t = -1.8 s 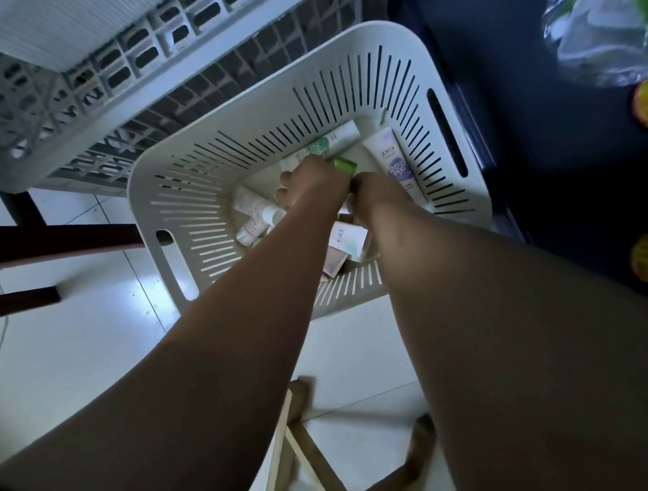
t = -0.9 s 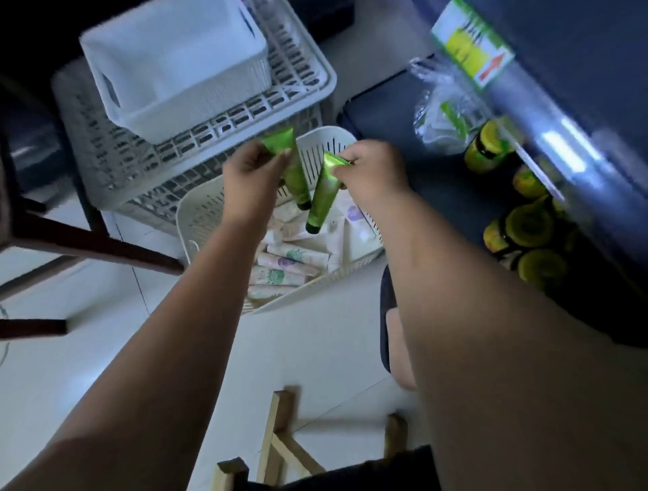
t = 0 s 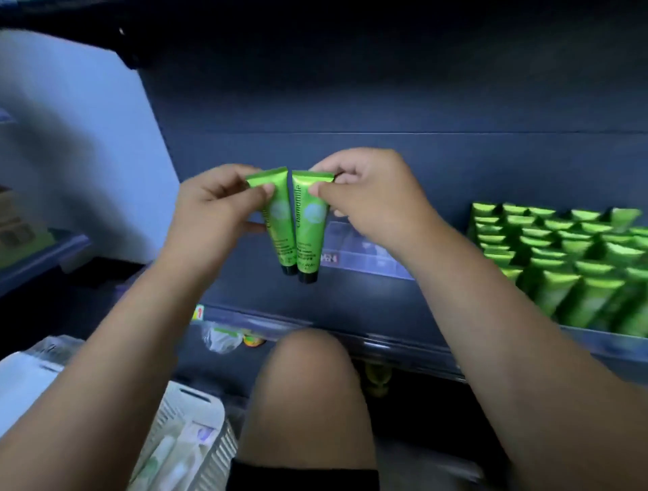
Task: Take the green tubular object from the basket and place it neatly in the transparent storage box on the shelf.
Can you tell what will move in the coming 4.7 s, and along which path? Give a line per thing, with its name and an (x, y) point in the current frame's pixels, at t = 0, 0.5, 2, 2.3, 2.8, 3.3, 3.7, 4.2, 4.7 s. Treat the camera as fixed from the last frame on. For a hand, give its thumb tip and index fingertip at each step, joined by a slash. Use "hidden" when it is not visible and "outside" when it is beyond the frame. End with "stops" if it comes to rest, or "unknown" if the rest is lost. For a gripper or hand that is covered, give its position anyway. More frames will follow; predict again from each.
green tube with black cap: (277, 218) (537, 165) outside (642, 234) (628, 248) (623, 256) (618, 258) stops
green tube with black cap: (310, 223) (612, 177) outside outside outside outside outside outside outside
left hand: (268, 190)/(271, 185) (505, 124)/(510, 118) (627, 195)/(632, 186) (617, 214)/(620, 207) (606, 237)/(602, 234) (599, 251)/(596, 249) (594, 255)/(592, 252) stops
right hand: (313, 185)/(310, 181) (592, 132)/(589, 127) outside outside outside outside outside (642, 253)/(631, 257) outside/(640, 256)

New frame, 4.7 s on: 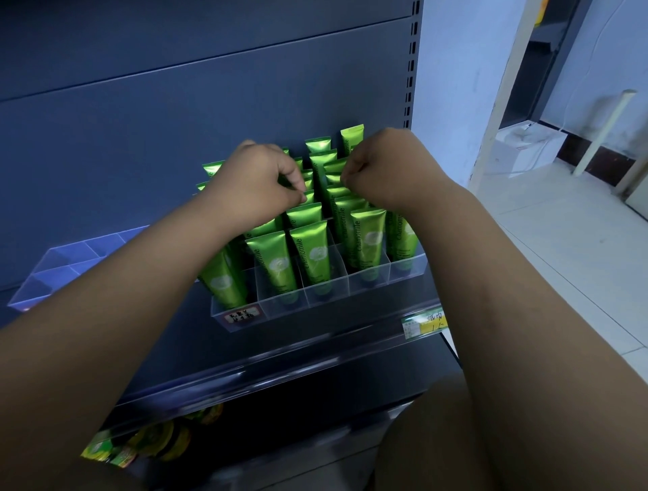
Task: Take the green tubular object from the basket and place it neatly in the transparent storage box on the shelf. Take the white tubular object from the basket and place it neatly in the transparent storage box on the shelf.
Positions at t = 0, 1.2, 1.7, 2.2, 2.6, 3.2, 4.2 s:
green tube with black cap: (306, 199) (270, 195) hidden hidden hidden hidden hidden
green tube with black cap: (339, 192) (316, 184) hidden hidden hidden hidden hidden
left hand: (305, 198)/(304, 192) (96, 233)/(61, 210) outside outside outside outside outside
right hand: (357, 172)/(347, 181) (121, 224)/(142, 177) outside outside outside outside outside

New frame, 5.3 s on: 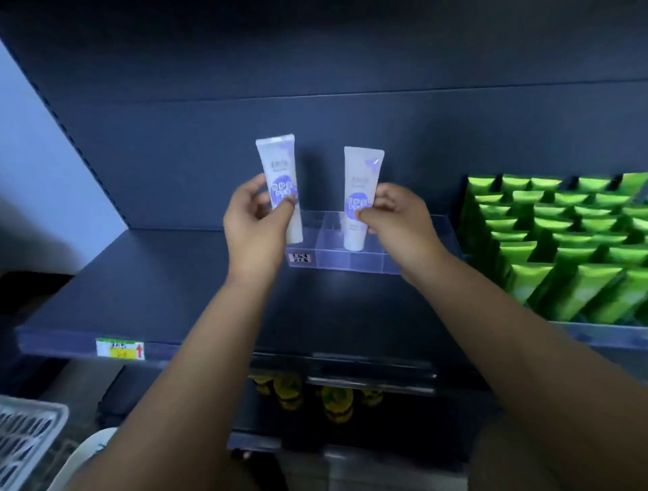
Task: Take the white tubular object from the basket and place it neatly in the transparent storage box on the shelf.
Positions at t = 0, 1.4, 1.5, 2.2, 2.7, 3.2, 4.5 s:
white tube with purple label: (281, 187) (308, 206) (306, 205) (306, 205) (305, 205) (296, 183) (303, 183)
white tube with purple label: (359, 197) (346, 190) (346, 190) (345, 191) (345, 191) (312, 185) (303, 220)
left hand: (292, 197)/(273, 179) (312, 218)/(304, 202) (311, 218)/(303, 203) (311, 214)/(301, 199) (312, 215)/(301, 203) (294, 204)/(298, 199) (294, 229)/(292, 217)
right hand: (361, 214)/(358, 203) (342, 205)/(343, 192) (342, 205)/(344, 192) (342, 206)/(343, 190) (343, 206)/(343, 193) (313, 201)/(311, 189) (309, 232)/(309, 219)

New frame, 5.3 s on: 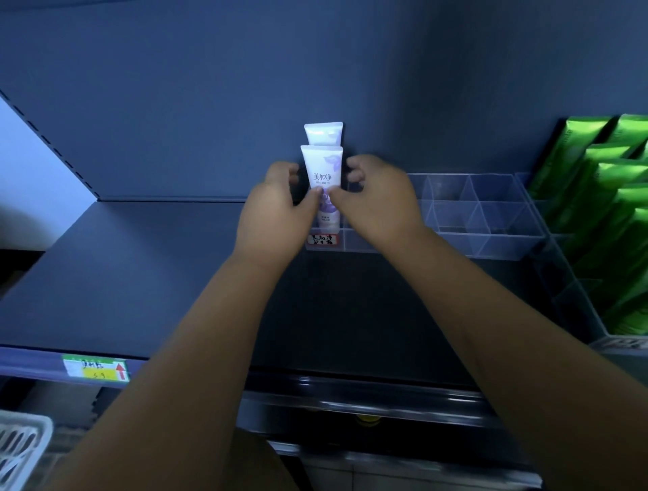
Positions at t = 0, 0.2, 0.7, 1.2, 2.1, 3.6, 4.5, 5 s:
white tube with green leaf label: hidden hidden hidden hidden outside outside outside (193, 215)
white tube with green leaf label: hidden hidden hidden outside outside outside (32, 451) (326, 219)
left hand: (318, 188)/(300, 175) (314, 180)/(276, 175) (124, 371)/(7, 312) outside outside outside outside (196, 208)/(187, 169)
right hand: (332, 187)/(345, 173) (335, 178)/(373, 143) (150, 371)/(191, 242) outside outside outside (46, 384)/(61, 385) (361, 149)/(371, 170)

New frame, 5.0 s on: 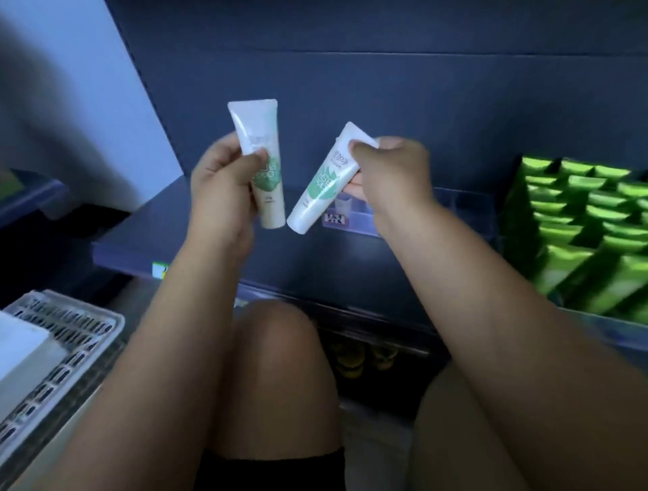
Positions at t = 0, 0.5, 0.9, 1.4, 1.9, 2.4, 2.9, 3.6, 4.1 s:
white tube with green leaf label: (263, 164) (405, 146) (406, 146) (415, 153) (427, 156) (436, 156) (437, 180) (434, 162) (445, 162)
white tube with green leaf label: (327, 179) (440, 155) (437, 161) (444, 163) (459, 161) (465, 162) (457, 167) (445, 183) (447, 199)
left hand: (265, 161)/(265, 142) (391, 143)/(388, 121) (397, 141)/(396, 122) (409, 149)/(412, 131) (419, 154)/(419, 137) (428, 151)/(430, 134) (433, 174)/(441, 162) (431, 166)/(436, 158) (427, 156)/(432, 142)
right hand: (352, 146)/(354, 157) (471, 128)/(461, 151) (466, 136)/(459, 153) (467, 139)/(460, 147) (482, 140)/(477, 145) (488, 142)/(483, 141) (470, 145)/(467, 144) (455, 156)/(450, 151) (458, 173)/(455, 168)

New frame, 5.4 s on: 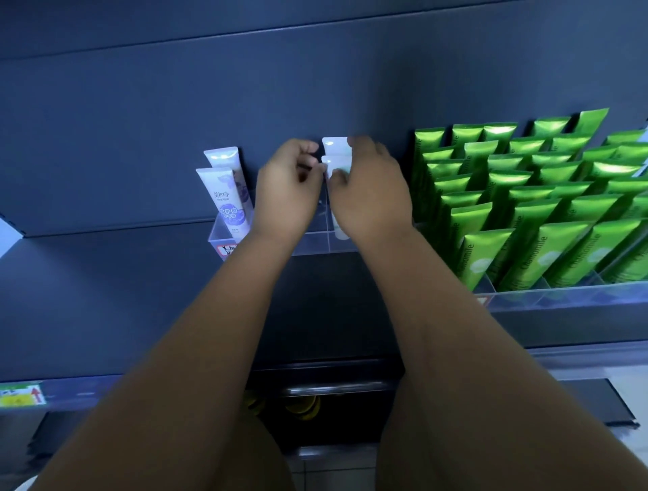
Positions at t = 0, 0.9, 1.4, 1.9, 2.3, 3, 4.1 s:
left hand: (316, 170)/(318, 153) outside outside outside outside outside outside
right hand: (342, 170)/(351, 145) outside outside outside outside outside outside

